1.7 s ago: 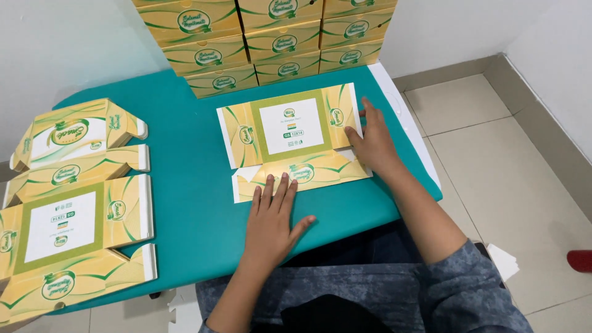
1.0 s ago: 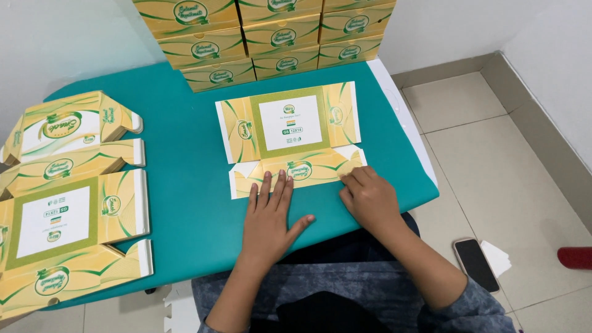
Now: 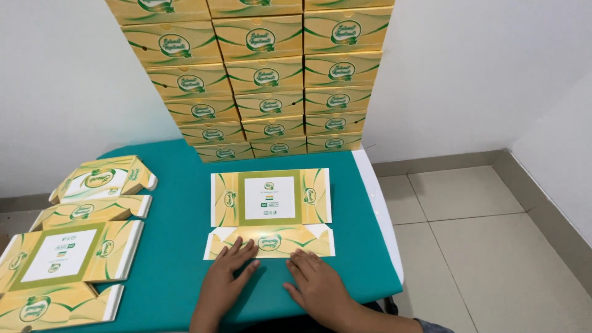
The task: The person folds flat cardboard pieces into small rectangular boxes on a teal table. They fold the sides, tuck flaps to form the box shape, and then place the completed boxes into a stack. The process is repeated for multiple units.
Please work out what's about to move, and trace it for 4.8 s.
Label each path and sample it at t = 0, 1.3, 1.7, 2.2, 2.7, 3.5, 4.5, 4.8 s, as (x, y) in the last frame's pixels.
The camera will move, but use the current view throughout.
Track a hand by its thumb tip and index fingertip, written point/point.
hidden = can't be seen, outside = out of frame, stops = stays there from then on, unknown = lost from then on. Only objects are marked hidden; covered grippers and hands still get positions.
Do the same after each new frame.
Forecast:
yellow and white cardboard snack box: (270, 209) (270, 209) (274, 212) (309, 181) (285, 229) (276, 227) stops
left hand: (258, 265)/(261, 246) (219, 243)/(207, 229) (219, 250)/(209, 230) (214, 251)/(198, 228) (216, 267)/(213, 241) (200, 255)/(196, 249) (221, 289)/(216, 262) (226, 286)/(225, 259)
right hand: (283, 288)/(286, 262) (293, 278)/(286, 266) (317, 209)/(321, 203) (312, 238)/(315, 224) (262, 290)/(253, 263) (225, 275)/(219, 257) (212, 281)/(211, 269) (244, 304)/(235, 267)

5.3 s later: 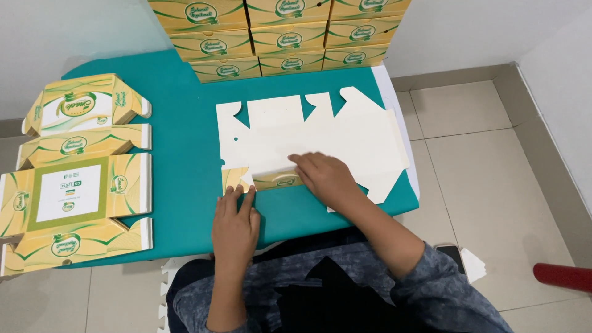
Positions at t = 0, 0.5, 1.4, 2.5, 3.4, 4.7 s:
left hand: (252, 207)/(255, 188) (267, 208)/(262, 188) (267, 207)/(261, 186) (322, 212)/(310, 183) (323, 211)/(309, 185) (359, 221)/(339, 185)
right hand: (298, 174)/(292, 161) (273, 197)/(265, 185) (323, 190)/(314, 182) (325, 169)/(330, 149) (346, 193)/(340, 191) (350, 193)/(344, 183)

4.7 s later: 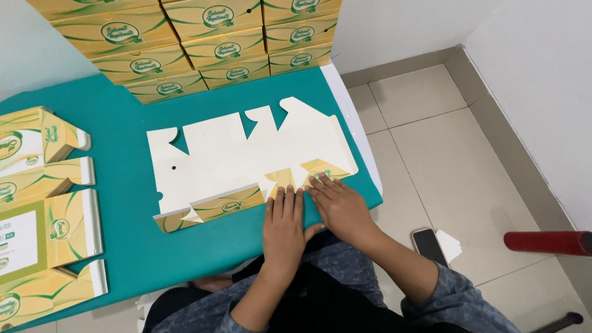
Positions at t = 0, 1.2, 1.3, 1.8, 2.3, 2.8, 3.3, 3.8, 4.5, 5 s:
yellow and white cardboard snack box: (248, 166) (258, 169) (273, 169) (268, 161) (266, 164) (283, 174) (303, 180) (288, 175) stops
left hand: (327, 226)/(302, 192) (283, 243)/(274, 234) (278, 240)/(268, 233) (259, 267)/(266, 258) (264, 262)/(259, 264) (234, 277)/(238, 258) (171, 198)/(163, 185) (191, 208)/(183, 207) (201, 221)/(190, 209) (215, 216)/(194, 204)
right hand: (314, 199)/(307, 189) (335, 249)/(328, 244) (321, 261)/(311, 256) (276, 261)/(268, 247) (297, 248)/(276, 234) (329, 243)/(314, 234) (220, 216)/(211, 210) (206, 192)/(197, 180) (246, 215)/(232, 200) (256, 213)/(241, 200)

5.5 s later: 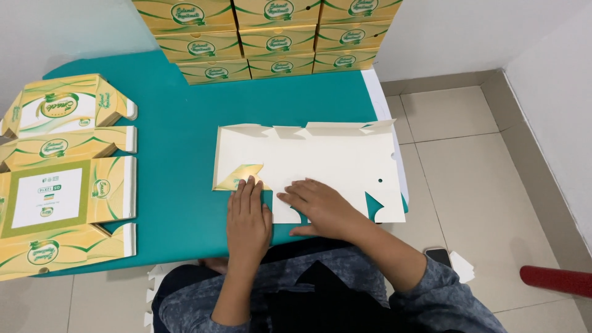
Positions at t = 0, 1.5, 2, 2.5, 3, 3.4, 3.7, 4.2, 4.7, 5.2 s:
yellow and white cardboard snack box: (316, 166) (315, 163) (316, 163) (313, 163) (312, 157) (311, 159) (313, 159) (311, 158) (307, 160) (306, 160)
left hand: (262, 205)/(261, 183) (274, 211)/(274, 190) (274, 211)/(274, 190) (293, 209)/(295, 190) (299, 212)/(304, 190) (303, 209)/(308, 190) (304, 211)/(309, 189) (306, 210)/(309, 189) (359, 210)/(365, 187) (361, 208)/(371, 187)
right hand: (290, 230)/(282, 197) (292, 199)/(284, 188) (293, 203)/(281, 199) (319, 199)/(308, 190) (341, 178)/(340, 167) (316, 199)/(310, 188) (334, 204)/(322, 191) (374, 207)/(363, 191) (384, 242)/(374, 232) (377, 200)/(374, 183)

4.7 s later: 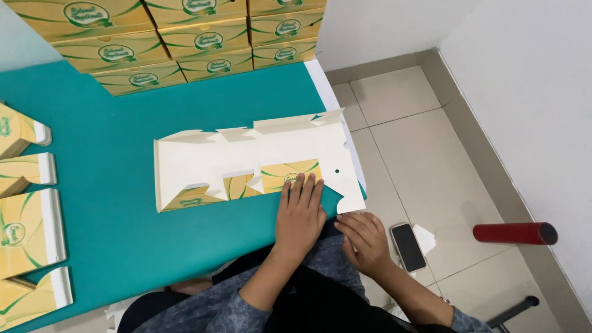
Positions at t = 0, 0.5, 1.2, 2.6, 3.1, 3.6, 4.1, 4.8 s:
yellow and white cardboard snack box: (259, 161) (258, 162) (261, 157) (235, 150) (233, 149) (233, 148) (232, 156) (232, 148)
left hand: (319, 204)/(322, 180) (321, 202)/(327, 179) (309, 181)/(305, 157) (272, 168)/(273, 161) (267, 169)/(269, 163) (268, 166)/(267, 157) (217, 207)/(203, 194) (248, 175)/(245, 174)
right hand: (347, 233)/(336, 224) (336, 192)/(330, 174) (347, 189)/(359, 163) (301, 155)/(291, 144) (292, 158)/(278, 152) (282, 165)/(273, 158) stops

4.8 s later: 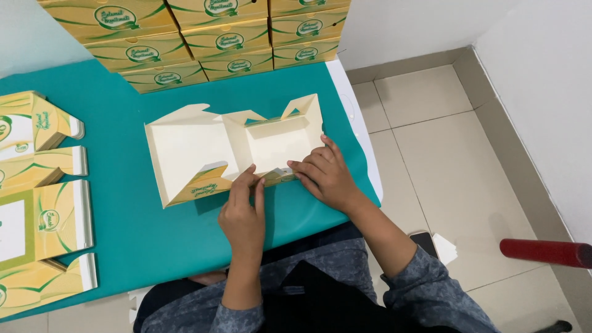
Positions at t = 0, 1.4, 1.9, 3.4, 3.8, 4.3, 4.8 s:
yellow and white cardboard snack box: (248, 151) (252, 144) (241, 143) (274, 117) (272, 117) stops
left hand: (261, 179)/(259, 178) (285, 180)/(287, 171) (232, 183)/(238, 175) (250, 171)/(253, 161) (250, 172)/(251, 166) (234, 167)/(232, 165) (237, 167)/(234, 165)
right hand: (294, 172)/(288, 163) (295, 178)/(292, 168) (321, 174)/(308, 161) (275, 163)/(268, 155) (272, 169)/(259, 156) stops

